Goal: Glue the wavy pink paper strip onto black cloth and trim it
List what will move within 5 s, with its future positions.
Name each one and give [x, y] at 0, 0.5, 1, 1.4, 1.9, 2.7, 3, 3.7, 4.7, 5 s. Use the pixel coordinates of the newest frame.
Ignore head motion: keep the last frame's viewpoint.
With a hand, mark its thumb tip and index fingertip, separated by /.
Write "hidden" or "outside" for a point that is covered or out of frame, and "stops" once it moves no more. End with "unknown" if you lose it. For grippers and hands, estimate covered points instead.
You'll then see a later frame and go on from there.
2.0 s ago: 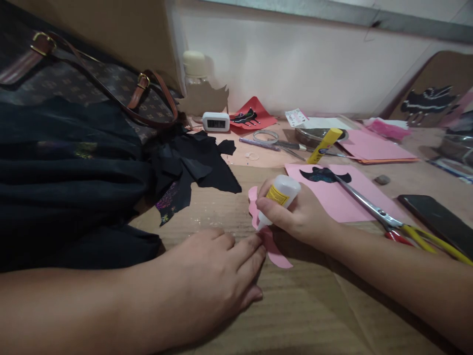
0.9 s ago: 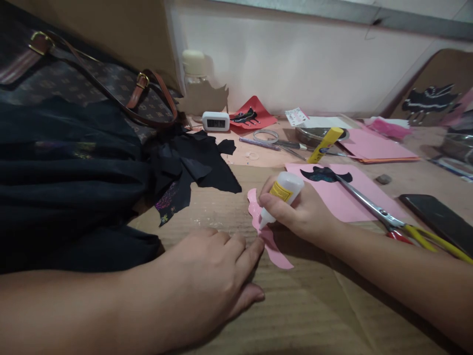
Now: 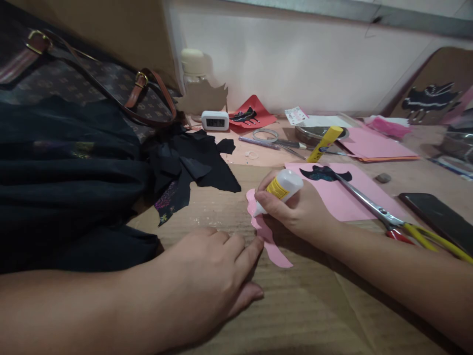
white glue bottle with yellow label: [282, 188] [282, 188] [280, 193] [285, 181] [280, 192] [287, 189] [278, 201] [292, 214] [297, 211] [293, 216]
left hand: [262, 293]/[261, 245] [262, 291]/[261, 243] [261, 290]/[261, 242] [260, 291]/[260, 243] [262, 289]/[261, 242] [262, 288]/[262, 240] [262, 292]/[258, 251] [263, 291]/[259, 259] [264, 292]/[258, 262] [264, 290]/[258, 264]
right hand: [250, 193]/[263, 208] [250, 191]/[265, 207] [251, 196]/[265, 208] [257, 179]/[270, 196] [251, 198]/[266, 211] [259, 186]/[271, 203] [246, 212]/[262, 219] [255, 225]/[269, 235] [258, 218]/[268, 218] [252, 224]/[267, 230]

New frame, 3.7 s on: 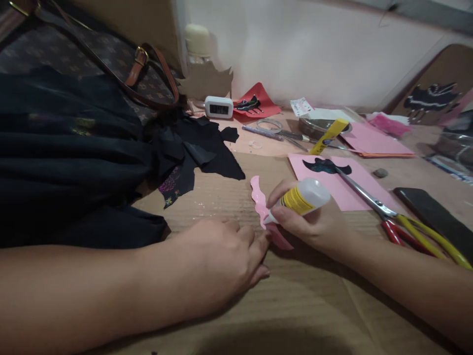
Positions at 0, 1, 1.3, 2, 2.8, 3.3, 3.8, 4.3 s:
white glue bottle with yellow label: [300, 199] [305, 197] [301, 201] [298, 199] [308, 192] [301, 200] stops
left hand: [266, 270]/[262, 243] [267, 271]/[260, 245] [267, 269]/[261, 247] [268, 271]/[262, 246] [269, 269]/[268, 238] [258, 244]/[252, 235] [245, 223]/[252, 222] [247, 224]/[248, 224]
right hand: [262, 209]/[276, 219] [265, 203]/[275, 203] [259, 208]/[273, 215] [257, 208]/[269, 214] [268, 195]/[278, 201] [261, 210]/[272, 209] [258, 213]/[271, 212] [259, 218]/[277, 216]

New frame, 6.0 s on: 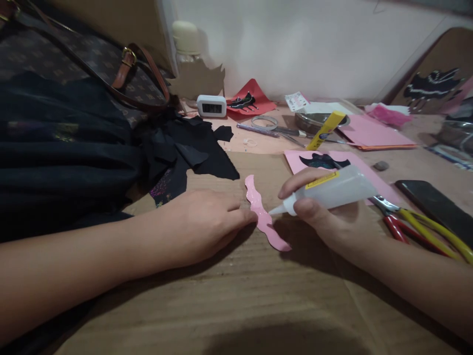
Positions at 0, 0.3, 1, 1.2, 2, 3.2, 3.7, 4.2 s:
white glue bottle with yellow label: [325, 190] [319, 177] [308, 209] [309, 212] [307, 212] [309, 213] [314, 213] [313, 193]
left hand: [245, 225]/[251, 223] [241, 225]/[249, 224] [243, 226]/[244, 228] [241, 227]/[248, 226] [241, 226]/[250, 224] [245, 245]/[253, 248] unknown
right hand: [279, 200]/[287, 199] [289, 177]/[282, 171] [265, 223]/[277, 220] [264, 229]/[278, 226] [268, 228]/[282, 231] [272, 231]/[283, 234] [278, 229]/[294, 234] [271, 197]/[280, 206]

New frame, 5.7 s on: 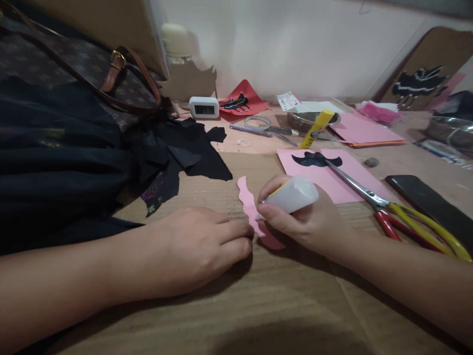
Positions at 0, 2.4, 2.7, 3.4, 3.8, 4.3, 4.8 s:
white glue bottle with yellow label: [289, 197] [297, 206] stops
right hand: [253, 208]/[267, 216] [264, 214]/[279, 231] [262, 210]/[276, 229] [262, 211]/[277, 231] [264, 219]/[279, 232] [263, 219]/[277, 232] [262, 221]/[274, 234]

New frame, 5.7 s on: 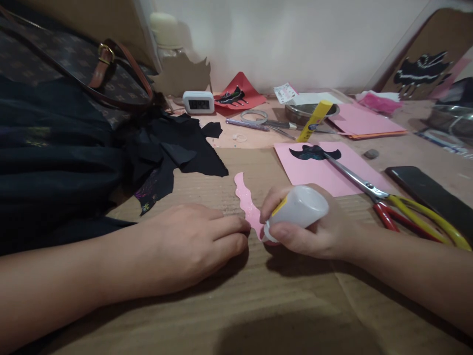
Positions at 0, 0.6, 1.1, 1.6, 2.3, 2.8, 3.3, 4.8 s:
white glue bottle with yellow label: [297, 209] [299, 210] [305, 177] [290, 187] [291, 193] [299, 196] [287, 195] [293, 199]
right hand: [258, 231]/[269, 233] [262, 226]/[277, 236] [282, 159]/[281, 193] [253, 193]/[273, 210] [253, 201]/[273, 218] [257, 206]/[270, 216] [251, 206]/[272, 219] [258, 208]/[275, 223]

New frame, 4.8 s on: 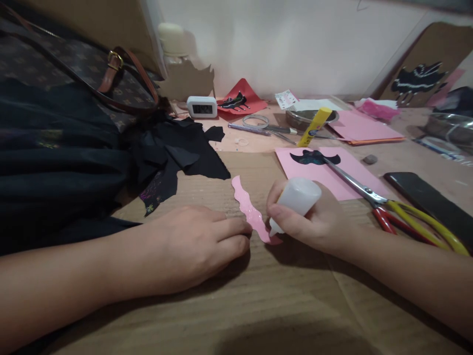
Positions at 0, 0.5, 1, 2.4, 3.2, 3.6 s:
white glue bottle with yellow label: [294, 202] [289, 200] [287, 199] [288, 200] [307, 195] [307, 129]
right hand: [260, 211]/[276, 226] [257, 210]/[274, 224] [253, 210]/[273, 220] [255, 211]/[274, 222] [271, 195]/[279, 211] [325, 108]/[294, 114]

